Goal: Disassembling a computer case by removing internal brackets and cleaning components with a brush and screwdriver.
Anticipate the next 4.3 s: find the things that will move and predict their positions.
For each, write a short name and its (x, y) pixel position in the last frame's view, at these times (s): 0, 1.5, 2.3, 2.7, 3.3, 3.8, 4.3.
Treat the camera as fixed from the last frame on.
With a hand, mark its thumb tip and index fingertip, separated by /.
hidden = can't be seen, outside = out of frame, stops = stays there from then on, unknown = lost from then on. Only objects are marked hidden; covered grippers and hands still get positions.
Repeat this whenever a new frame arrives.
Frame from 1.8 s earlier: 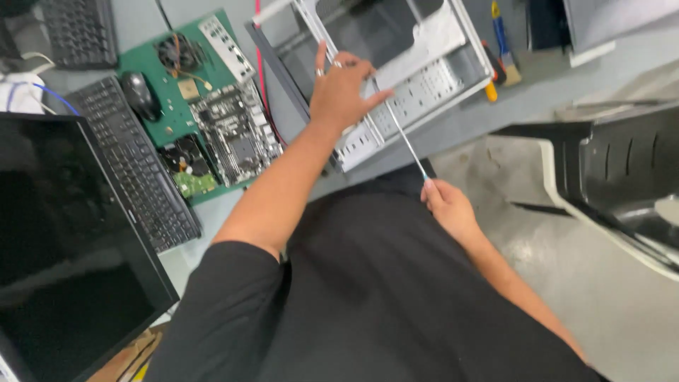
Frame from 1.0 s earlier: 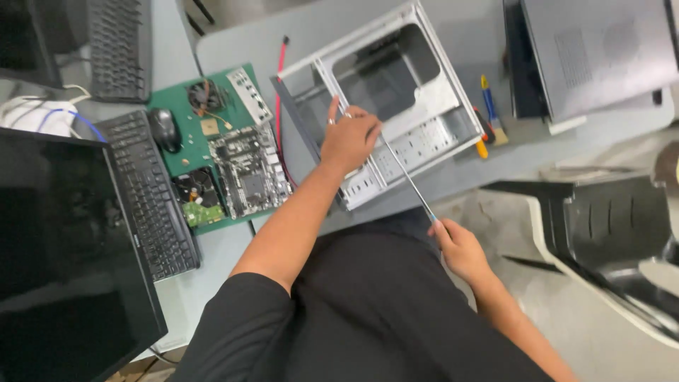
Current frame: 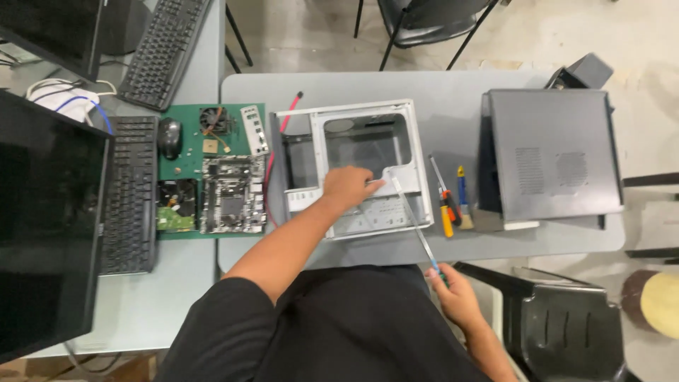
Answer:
long screwdriver with green handle: (420, 233) (457, 198) (417, 234) (428, 240) (441, 242) (420, 227) (463, 246)
left hand: (382, 180)/(366, 190) (385, 178)/(371, 194) (361, 206)/(353, 196) (356, 201)/(351, 201) (356, 200)/(351, 203) (354, 200)/(349, 204) (360, 203)/(349, 201)
right hand: (432, 273)/(427, 277) (455, 244)/(449, 242) (435, 280)/(434, 261) (436, 284)/(440, 266) (435, 284)/(438, 268) (432, 278)/(434, 266) (458, 219)/(438, 229)

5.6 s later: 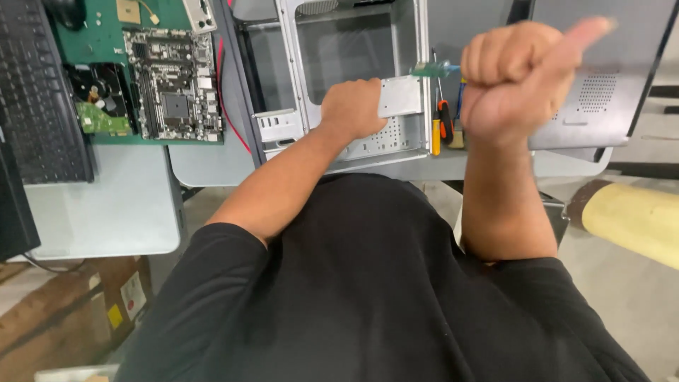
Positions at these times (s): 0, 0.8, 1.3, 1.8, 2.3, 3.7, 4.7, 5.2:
long screwdriver with green handle: (509, 72) (485, 112) (529, 152) (502, 136) (519, 142) (537, 162) (517, 139) (484, 109)
left hand: (379, 121)/(369, 106) (378, 135)/(370, 117) (383, 137)/(373, 113) (384, 140)/(377, 116) (386, 139)/(377, 113) (408, 89)/(393, 100) (392, 120)/(372, 120) (383, 137)/(373, 121)
right hand: (584, 43)/(519, 90) (494, 91)/(465, 127) (531, 117)/(481, 148) (504, 114)/(464, 139) (519, 117)/(478, 140) (504, 135)/(471, 164) (497, 104)/(459, 131) (461, 94)/(433, 123)

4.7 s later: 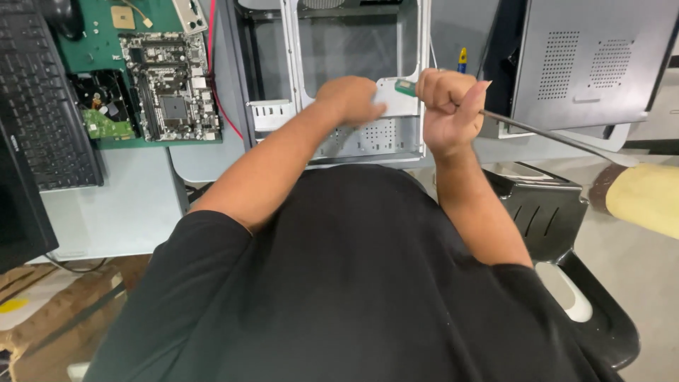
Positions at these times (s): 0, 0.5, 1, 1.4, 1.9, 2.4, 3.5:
long screwdriver with green handle: (509, 121) (477, 90) (507, 130) (508, 136) (522, 146) (497, 158) (418, 139)
left hand: (386, 108)/(366, 109) (378, 126)/(367, 110) (377, 128)/(367, 113) (379, 128)/(369, 111) (397, 99)/(384, 84) (391, 77)/(392, 85) (343, 127)/(335, 127)
right hand: (484, 85)/(450, 116) (451, 77)/(426, 108) (480, 95)/(448, 123) (475, 105)/(443, 127) (497, 124)/(465, 144) (463, 140)/(453, 163) (371, 133)/(384, 137)

